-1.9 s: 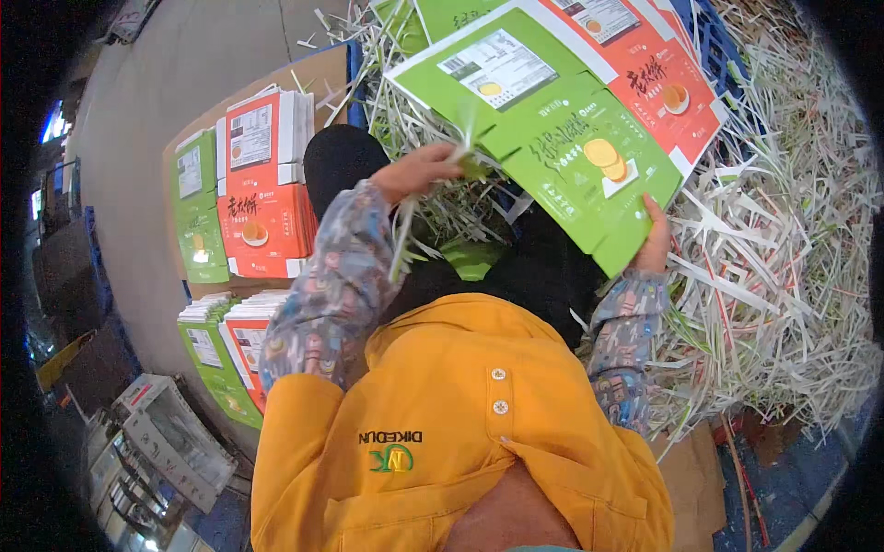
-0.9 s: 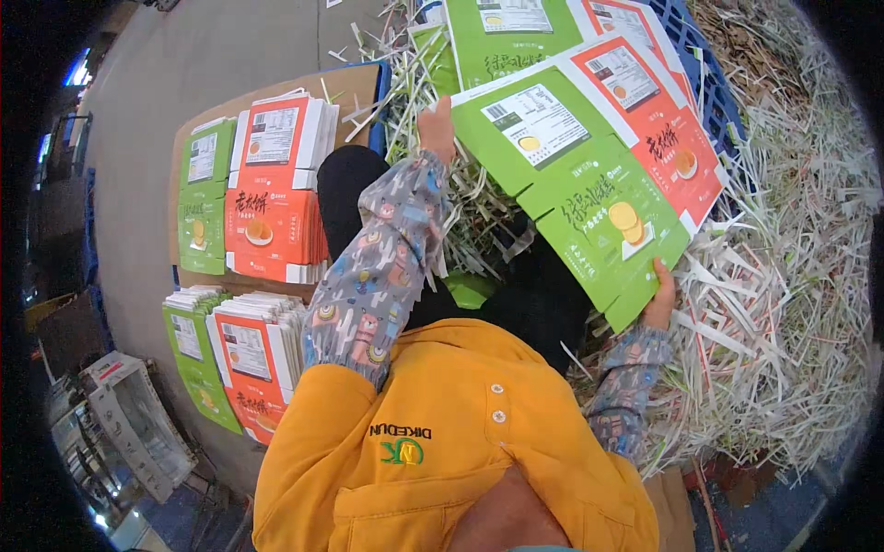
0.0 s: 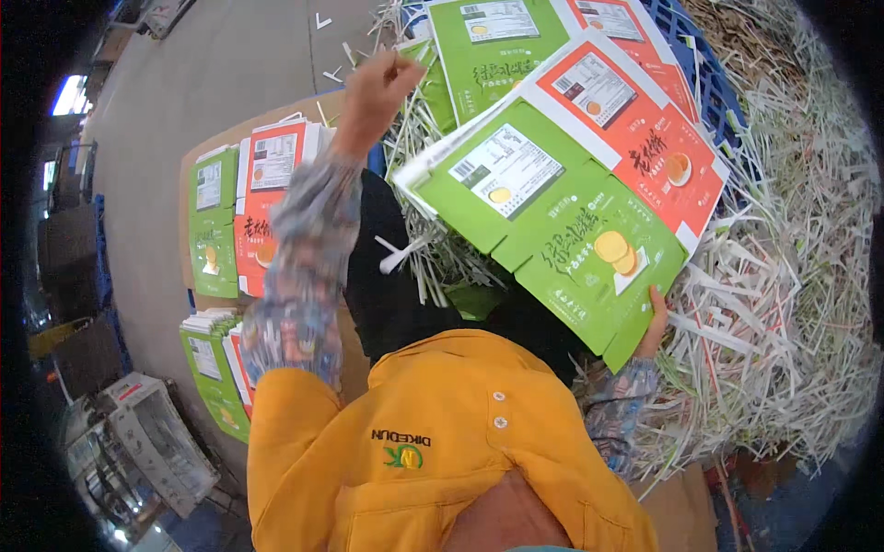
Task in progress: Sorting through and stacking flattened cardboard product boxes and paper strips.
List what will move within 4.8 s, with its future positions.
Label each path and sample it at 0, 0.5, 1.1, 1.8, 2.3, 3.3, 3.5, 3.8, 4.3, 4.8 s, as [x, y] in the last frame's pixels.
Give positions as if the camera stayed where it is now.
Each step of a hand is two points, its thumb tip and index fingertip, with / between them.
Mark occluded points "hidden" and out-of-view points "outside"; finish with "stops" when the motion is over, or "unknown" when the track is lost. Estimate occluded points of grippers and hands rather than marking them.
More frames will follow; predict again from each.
bundle of green flattened boxes: [552, 221] [507, 192] [513, 181] [451, 181] [460, 179] [294, 81] [407, 27] [574, 128] [517, 95] [408, 127]
bundle of orange flattened boxes: [638, 131] [612, 141] [618, 132] [605, 142] [597, 144] stops
bunch of long white-green paper strips: [449, 145] [435, 88] [443, 69] [422, 67] [443, 72] stops
left hand: [412, 75]/[409, 74] [471, 227]/[477, 219] [446, 204]/[454, 197] [371, 194]/[383, 184] [384, 203]/[393, 191] [226, 121]/[238, 100] [355, 42]/[364, 30] [508, 92]/[512, 75] [447, 93]/[417, 59] [427, 104]/[412, 80]
right hand: [653, 288]/[638, 274] [578, 272]/[564, 271] [660, 209]/[659, 202] [657, 225]/[656, 216] [580, 143]/[593, 113] [583, 102]/[589, 91] [642, 93]/[655, 74] [631, 103]/[652, 62] [625, 103]/[639, 90] [638, 103]/[658, 99]

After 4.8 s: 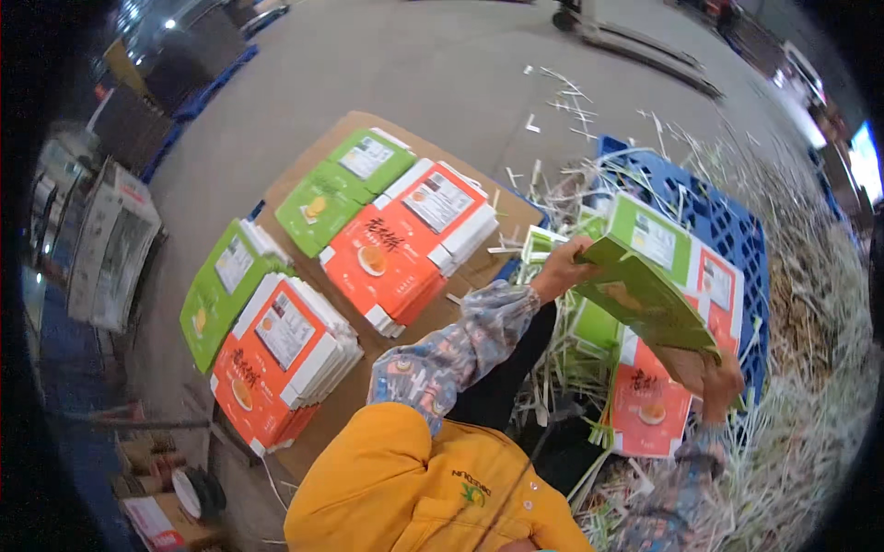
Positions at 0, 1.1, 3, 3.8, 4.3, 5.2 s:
bundle of green flattened boxes: [646, 304] [303, 140] [339, 171] [353, 180] stops
bundle of orange flattened boxes: [649, 379] [649, 379] [649, 379] [654, 359] [638, 360] [641, 354]
bunch of long white-green paper strips: [592, 245] [592, 245] [592, 245] [593, 235] [581, 225] [591, 215]
left hand: [599, 272]/[600, 248] [279, 211]/[277, 206] [332, 209]/[315, 204] [614, 382]/[605, 390] [593, 379]/[589, 383] [592, 369]/[596, 377]

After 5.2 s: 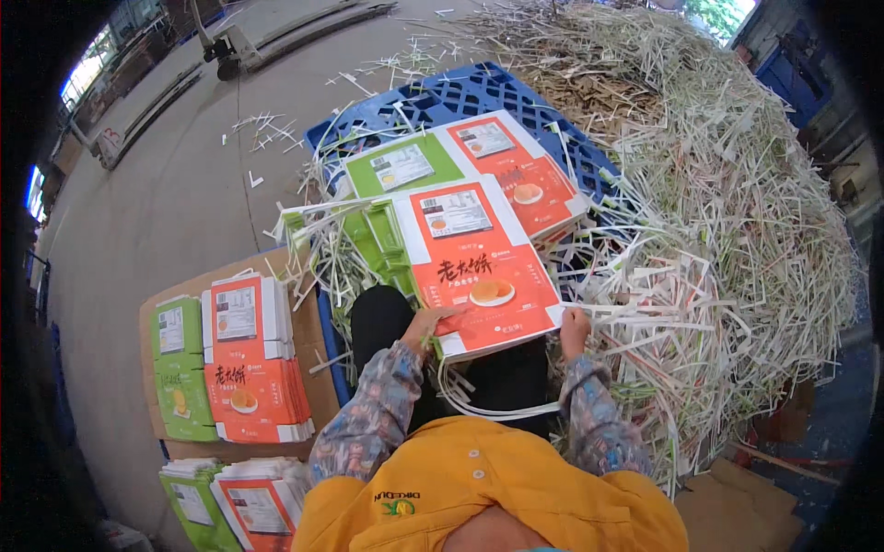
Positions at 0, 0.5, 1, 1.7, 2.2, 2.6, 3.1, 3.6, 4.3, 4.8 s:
bundle of orange flattened boxes: [472, 258] [483, 251] [486, 247] [480, 239] [479, 257] [494, 260] [497, 270] [501, 254] [529, 251] [524, 249]
bunch of curved white paper strips: [497, 413] [497, 413] [491, 406] [570, 353] [550, 360] [526, 377] stops
bunch of long white-green paper strips: [338, 208] [331, 226] [334, 229] [335, 209] [336, 210] [349, 233] [343, 260] [346, 280] [345, 289] [357, 287]
left hand: [444, 311]/[455, 312] [456, 300]/[468, 300] [423, 291]/[444, 284] [403, 286]/[413, 275] [446, 304]/[453, 298] [472, 329]/[483, 333] [489, 359]/[490, 362] [430, 328]/[435, 321] [368, 317]/[357, 292] [477, 308]/[452, 306]
right hand: [567, 312]/[565, 316] [536, 313]/[521, 311] [535, 308]/[520, 313] [622, 308]/[622, 310] [592, 316]/[598, 310] [542, 315]/[534, 310] [549, 321]/[550, 310] [573, 279]/[571, 274] [611, 278]/[605, 273] [598, 277]/[595, 271]

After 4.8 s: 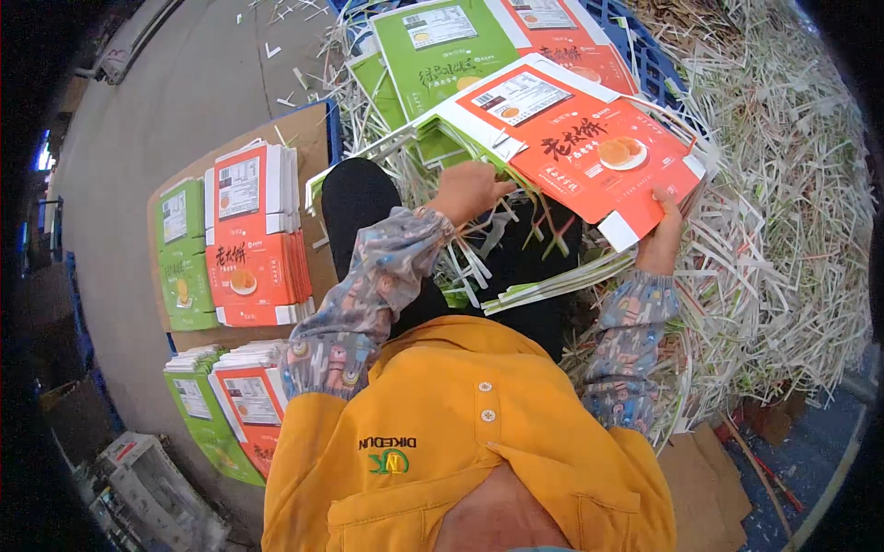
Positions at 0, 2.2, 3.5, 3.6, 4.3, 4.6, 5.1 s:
bundle of orange flattened boxes: [576, 132] [614, 216] [495, 179] [498, 179] [453, 176] [414, 168] [304, 186]
bunch of long white-green paper strips: [373, 149] [423, 15] [387, 65] [387, 65] [387, 65] [387, 65] hidden
bunch of white-orange paper strips: [698, 145] hidden [611, 173] [612, 176] [581, 171] [639, 151] [719, 157]
left hand: [511, 187]/[483, 180] outside [452, 218]/[455, 202] [450, 218]/[452, 202] [369, 184]/[376, 169] [323, 158]/[335, 147] [216, 183]/[232, 161]
right hand: [659, 188]/[655, 180] [734, 284]/[721, 259] [559, 157]/[578, 150] [562, 160]/[580, 156] [567, 165]/[568, 167] [647, 152]/[654, 146] [765, 192]/[769, 199]

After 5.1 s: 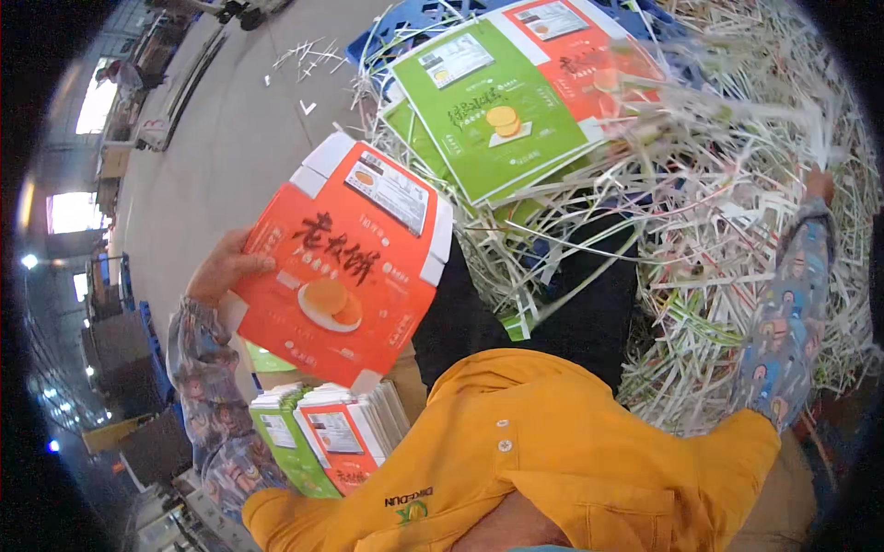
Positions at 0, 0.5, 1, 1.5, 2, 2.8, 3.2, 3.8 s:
bundle of orange flattened boxes: [352, 255] [406, 108] [473, 128] [477, 130] [371, 187] [320, 293] [317, 293] [334, 280]
left hand: [271, 266]/[282, 242] [325, 145]/[337, 112] [378, 167]/[347, 139] [412, 170]/[408, 154] [362, 252]/[355, 240] [347, 345]/[347, 342] [349, 346]/[344, 360] [311, 333]/[302, 341]
right hand: [812, 159]/[818, 165] [620, 52]/[638, 17] [522, 93]/[526, 79] [525, 98]/[531, 71] [398, 126]/[399, 111] [342, 256]/[335, 250] [438, 216]/[441, 209] [524, 221]/[529, 215]

